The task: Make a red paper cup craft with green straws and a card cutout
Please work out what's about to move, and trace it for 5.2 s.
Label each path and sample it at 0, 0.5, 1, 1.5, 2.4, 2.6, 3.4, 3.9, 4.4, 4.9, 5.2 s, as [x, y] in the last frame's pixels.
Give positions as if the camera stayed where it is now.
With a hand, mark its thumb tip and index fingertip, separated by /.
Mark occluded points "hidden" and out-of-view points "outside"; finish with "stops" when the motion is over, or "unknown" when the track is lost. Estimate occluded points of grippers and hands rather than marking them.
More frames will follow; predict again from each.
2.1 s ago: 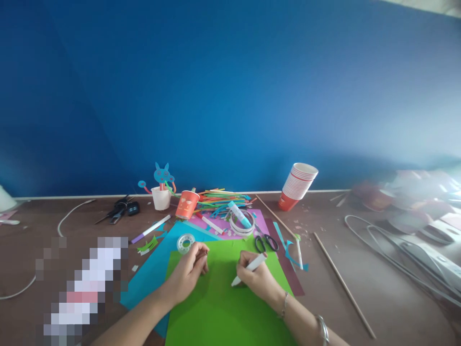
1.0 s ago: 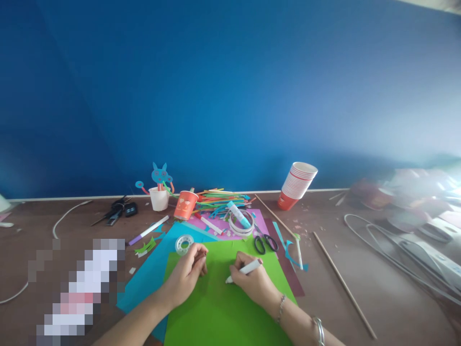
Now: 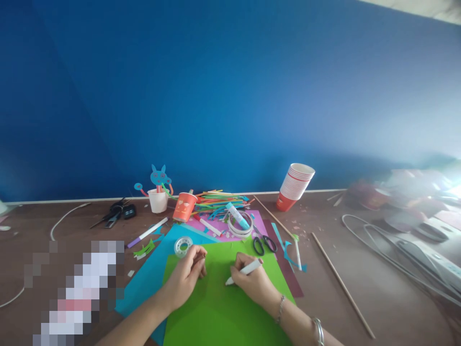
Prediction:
white marker pen: [244, 272] [244, 275] [244, 274] [244, 277] [238, 277] [239, 279] [238, 279] [238, 279] [239, 277] [242, 255] [232, 262]
left hand: [205, 259]/[206, 259] [205, 259]/[206, 259] [205, 259]/[206, 259] [205, 258]/[206, 259] [205, 259]/[207, 258] [205, 258]/[207, 258] [205, 258]/[206, 259] [205, 258]/[206, 258] [205, 258]/[206, 258] [203, 251]/[205, 251] [201, 248]/[203, 248]
right hand: [232, 271]/[239, 276] [233, 276]/[240, 279] [233, 275]/[240, 278] [229, 273]/[237, 279] [224, 275]/[231, 280] [226, 277]/[232, 281] [227, 278]/[233, 283] [227, 280]/[234, 284] [226, 279]/[234, 283] [229, 246]/[237, 259] [218, 259]/[226, 264]

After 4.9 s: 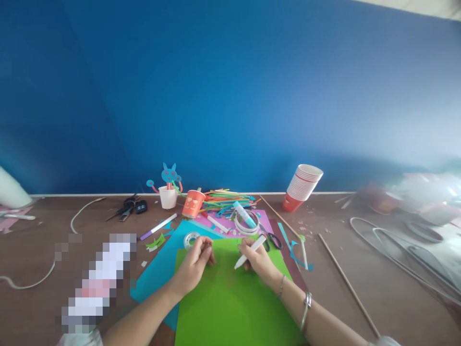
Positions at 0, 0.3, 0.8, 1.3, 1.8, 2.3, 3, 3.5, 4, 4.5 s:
white marker pen: [250, 252] [240, 259] [241, 273] stops
right hand: [237, 243]/[245, 256] [226, 255]/[235, 260] [228, 271]/[233, 275] [228, 272]/[233, 276] [228, 272]/[232, 276] [225, 274]/[231, 277] [228, 271]/[233, 275] [228, 272]/[233, 275] stops

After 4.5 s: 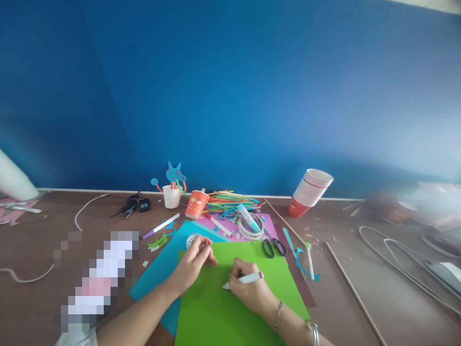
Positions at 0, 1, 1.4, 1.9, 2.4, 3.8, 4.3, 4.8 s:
white marker pen: [243, 281] [243, 279] [242, 279] [242, 277] [249, 262] [232, 281] stops
right hand: [232, 280]/[235, 283] [231, 277]/[235, 282] [230, 276]/[235, 281] [229, 276]/[234, 281] [231, 256]/[239, 267] [217, 281]/[224, 283] [217, 276]/[224, 281] [218, 276]/[224, 282]

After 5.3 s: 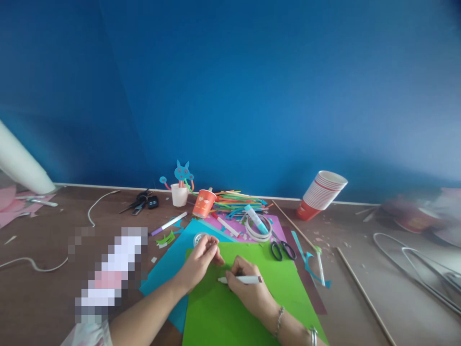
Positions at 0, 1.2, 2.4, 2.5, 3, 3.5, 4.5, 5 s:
white marker pen: [241, 280] [239, 279] [254, 265] [254, 264] [246, 257] [239, 260] [249, 255] [262, 279]
left hand: [219, 244]/[219, 245] [220, 244]/[219, 245] [197, 229]/[194, 230] [199, 230]/[197, 231] [200, 230]/[198, 232] [211, 236]/[209, 240] stops
right hand: [225, 275]/[232, 281] [222, 277]/[230, 282] [238, 255]/[246, 270] [241, 252]/[247, 268] [232, 252]/[238, 261] [225, 253]/[232, 264] [233, 250]/[240, 255] [242, 271]/[253, 279]

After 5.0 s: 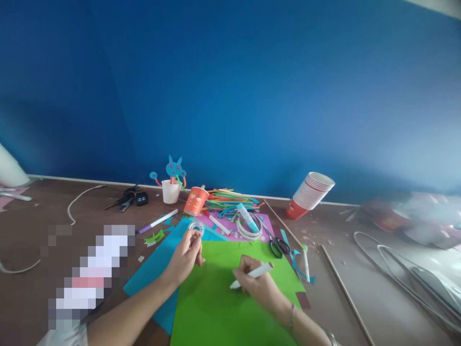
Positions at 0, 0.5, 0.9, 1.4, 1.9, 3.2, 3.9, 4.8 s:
white marker pen: [252, 276] [250, 282] [249, 283] [248, 285] [250, 284] [251, 284] [260, 279] [267, 268]
right hand: [232, 268]/[243, 277] [230, 278]/[239, 285] [229, 281]/[237, 287] [230, 281]/[238, 287] [234, 282]/[241, 287] [234, 281]/[242, 286] [245, 276]/[253, 282] [250, 264]/[257, 271]

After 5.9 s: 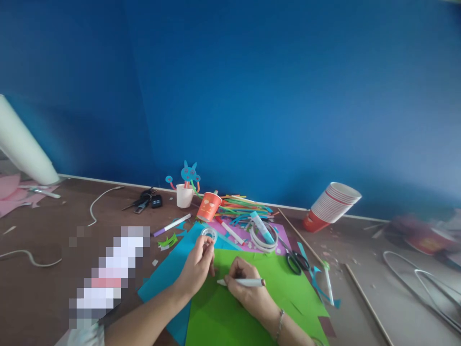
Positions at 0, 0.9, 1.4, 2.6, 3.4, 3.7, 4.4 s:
right hand: [225, 275]/[232, 280] [226, 275]/[232, 282] [224, 281]/[231, 285] [223, 282]/[230, 287] [228, 281]/[232, 285] stops

